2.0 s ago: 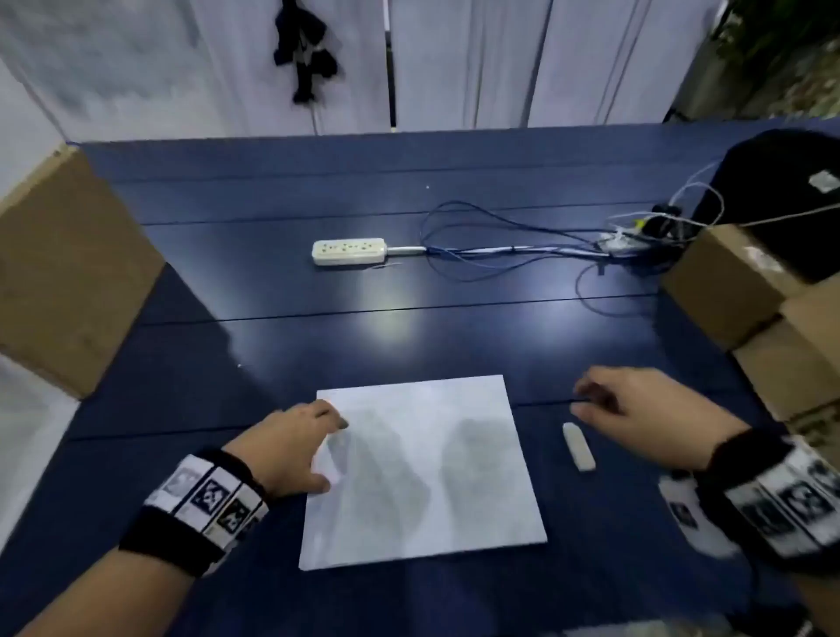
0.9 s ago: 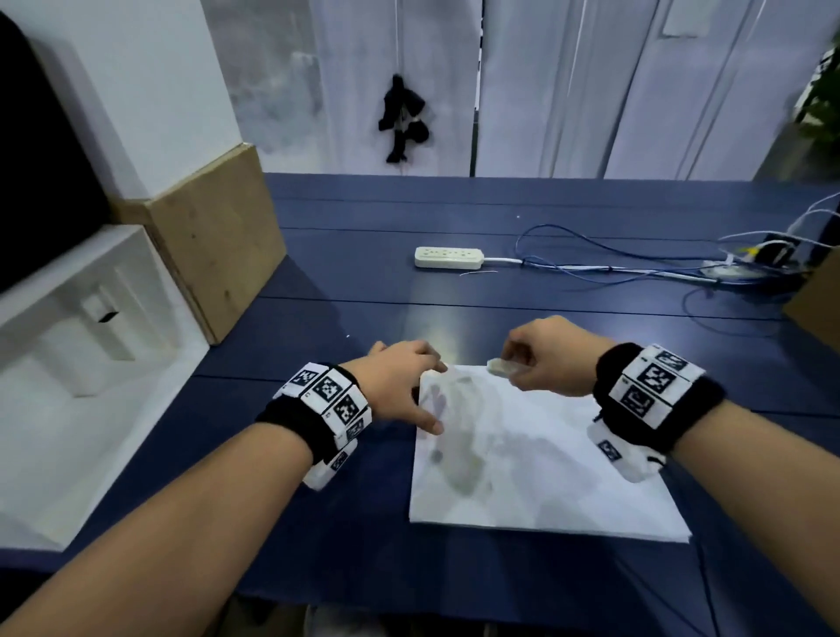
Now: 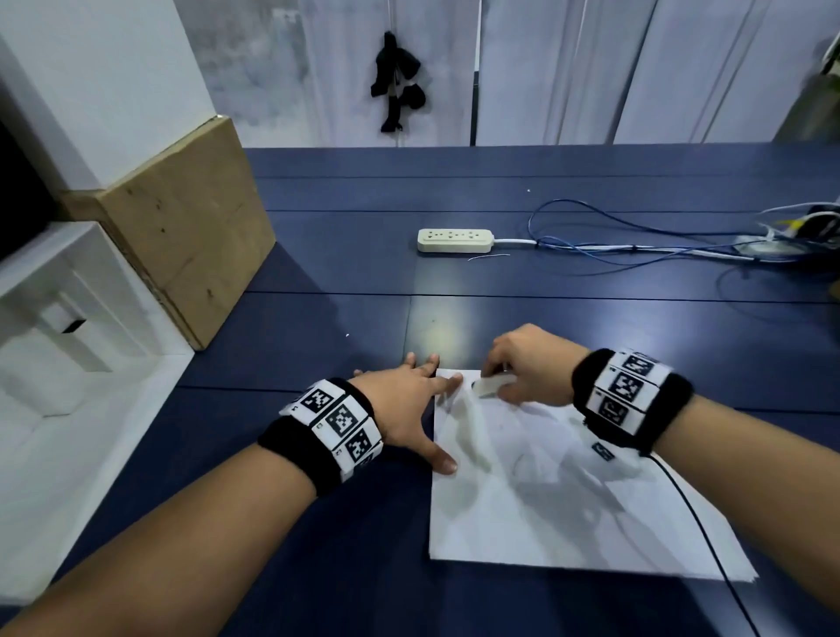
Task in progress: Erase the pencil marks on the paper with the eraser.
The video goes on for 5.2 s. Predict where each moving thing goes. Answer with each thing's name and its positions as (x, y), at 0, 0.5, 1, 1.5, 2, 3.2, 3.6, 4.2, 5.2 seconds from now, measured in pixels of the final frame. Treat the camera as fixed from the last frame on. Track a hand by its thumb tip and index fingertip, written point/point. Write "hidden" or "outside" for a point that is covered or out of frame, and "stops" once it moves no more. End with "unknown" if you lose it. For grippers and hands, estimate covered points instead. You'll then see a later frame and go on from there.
white eraser: (493, 385) (499, 375) (499, 379) (503, 400) (507, 429) (508, 382) (510, 376) (523, 428) (519, 400)
right hand: (506, 392)/(486, 384) (508, 383)/(494, 374) (505, 386)/(491, 377) (514, 411)/(498, 402) (518, 439)/(500, 427) (513, 389)/(500, 381) (514, 385)/(502, 376) (527, 440)/(513, 430) (525, 410)/(512, 400)

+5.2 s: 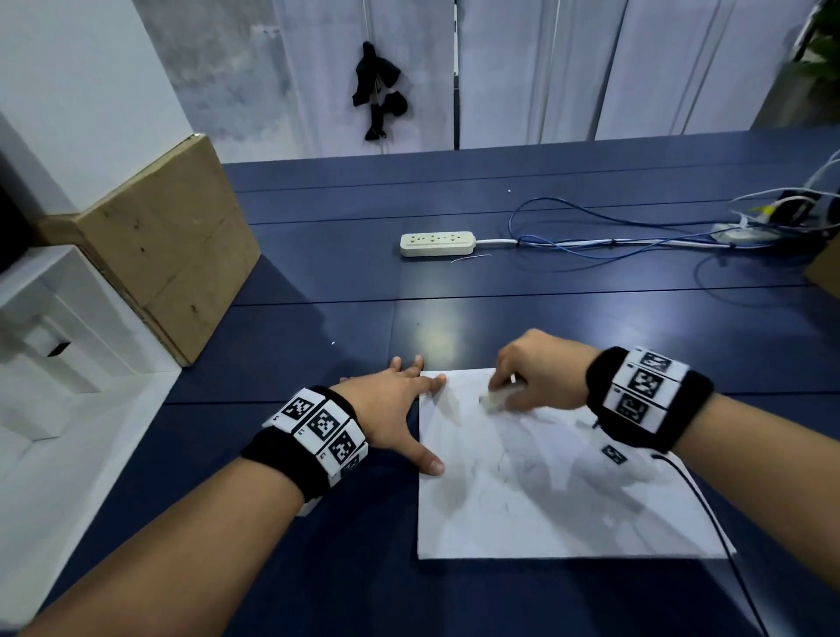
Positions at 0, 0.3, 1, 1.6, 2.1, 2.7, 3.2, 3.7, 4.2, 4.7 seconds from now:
white eraser: (501, 397) (510, 421) (504, 366) (505, 406) (514, 429) (503, 380) (507, 368) (508, 368) (510, 375) (518, 402)
right hand: (507, 406)/(495, 397) (515, 432)/(505, 424) (506, 377)/(503, 374) (512, 414)/(497, 408) (523, 441)/(507, 430) (507, 394)/(498, 385) (501, 378)/(506, 375) (510, 377)/(513, 375) (509, 385)/(503, 376) (520, 412)/(509, 401)

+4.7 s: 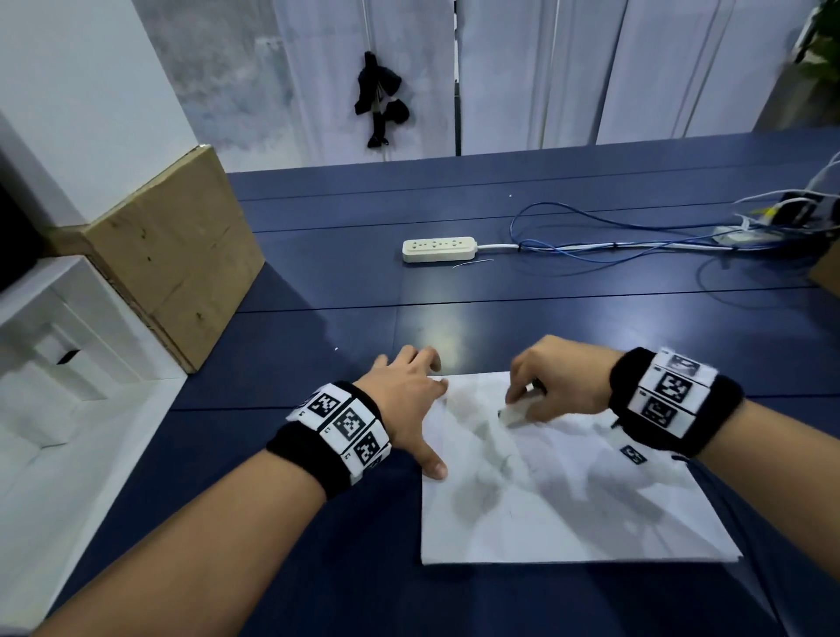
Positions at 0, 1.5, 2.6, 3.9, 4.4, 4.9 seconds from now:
white eraser: (520, 407) (516, 372) (530, 429) (528, 415) (522, 381) (522, 376)
left hand: (446, 478)/(441, 396) (451, 476)/(467, 388) stops
right hand: (522, 416)/(511, 406) (518, 380)/(510, 375) (539, 436)/(523, 427) (536, 420)/(521, 414) (524, 394)/(520, 388) (528, 383)/(520, 377)

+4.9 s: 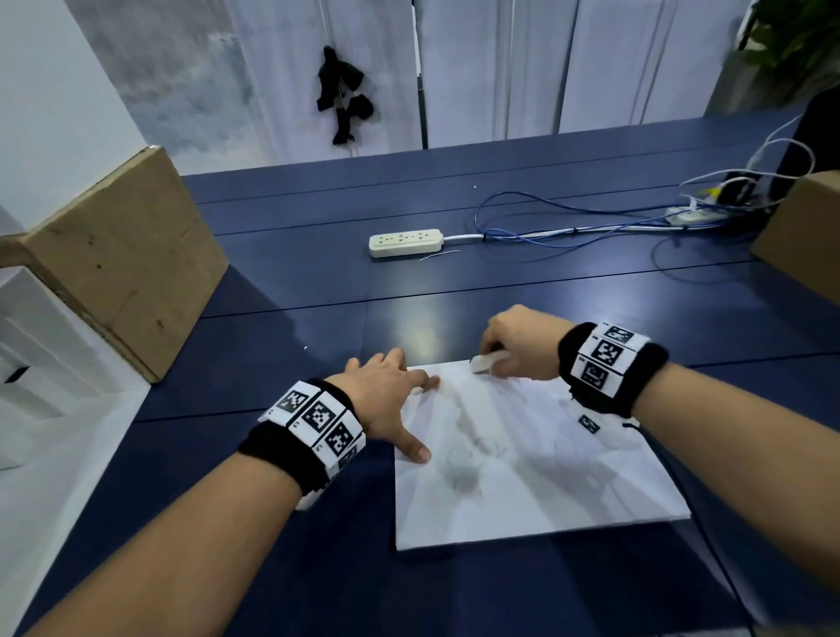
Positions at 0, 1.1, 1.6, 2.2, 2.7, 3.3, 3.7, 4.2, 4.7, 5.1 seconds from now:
white eraser: (488, 361) (500, 401) (495, 383) (499, 364) (503, 388) (506, 393) (514, 397) (505, 364) stops
right hand: (494, 367)/(488, 363) (503, 406)/(501, 401) (498, 392)/(498, 382) (504, 373)/(500, 366) (509, 394)/(506, 386) (514, 397)/(505, 388) (516, 404)/(512, 392) (514, 372)/(506, 366) (515, 368)/(502, 360) (513, 364)/(503, 357)

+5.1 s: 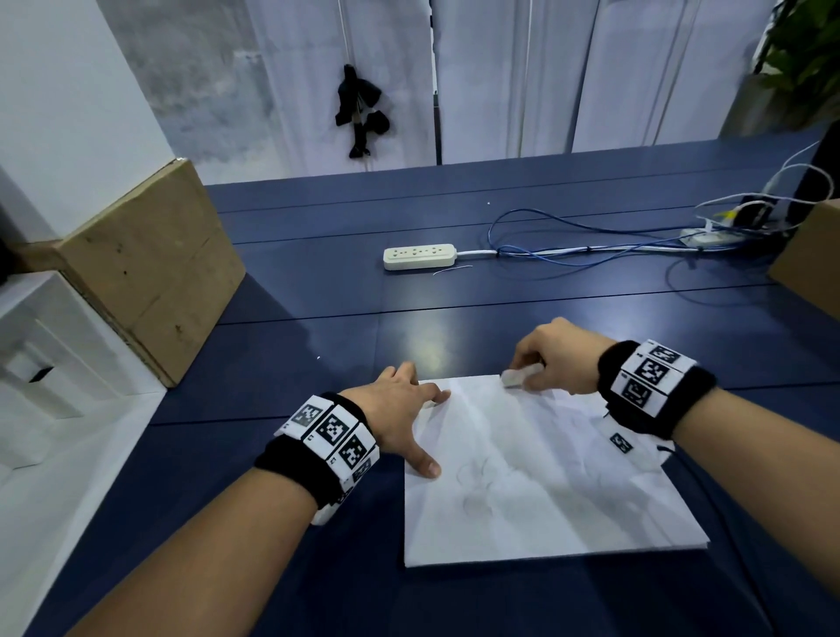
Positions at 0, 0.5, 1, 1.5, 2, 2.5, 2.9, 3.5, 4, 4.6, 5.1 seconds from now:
white eraser: (521, 376) (525, 400) (532, 423) (471, 443) (470, 443) (473, 458) (472, 444) (485, 522) (487, 505) (481, 433) (483, 470)
left hand: (437, 474)/(445, 391) (438, 475)/(445, 390) (446, 509)/(442, 424) (436, 529)/(430, 435) (431, 534)/(423, 444) (430, 534)/(426, 442) (434, 533)/(429, 438) (422, 551)/(433, 432) stops
right hand: (526, 381)/(516, 374) (535, 406)/(520, 398) (521, 432)/(530, 428) (471, 449)/(456, 432) (475, 445)/(464, 438) (486, 458)/(482, 454) (482, 445)/(485, 440) (498, 529)/(473, 517) (501, 501)/(481, 498) (477, 436)/(493, 436) (496, 470)/(488, 467)

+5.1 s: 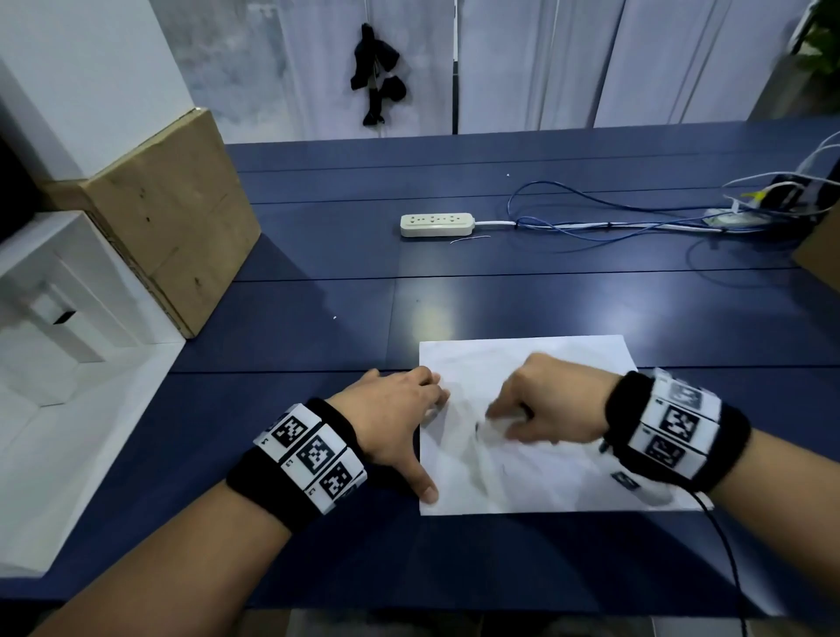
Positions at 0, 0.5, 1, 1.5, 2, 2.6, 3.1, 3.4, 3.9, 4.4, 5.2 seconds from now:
white eraser: (499, 428) (508, 465) (516, 465) (499, 423) (509, 394) (521, 465) (524, 472) (514, 427) (520, 453) stops
right hand: (511, 428)/(503, 426) (516, 463)/(498, 457) (527, 465)/(499, 460) (504, 422)/(498, 421) (510, 393)/(519, 396) (522, 468)/(510, 465) (529, 476)/(509, 470) (527, 428)/(508, 424) (521, 459)/(509, 456) (523, 453)/(514, 447) (524, 450)/(502, 446)

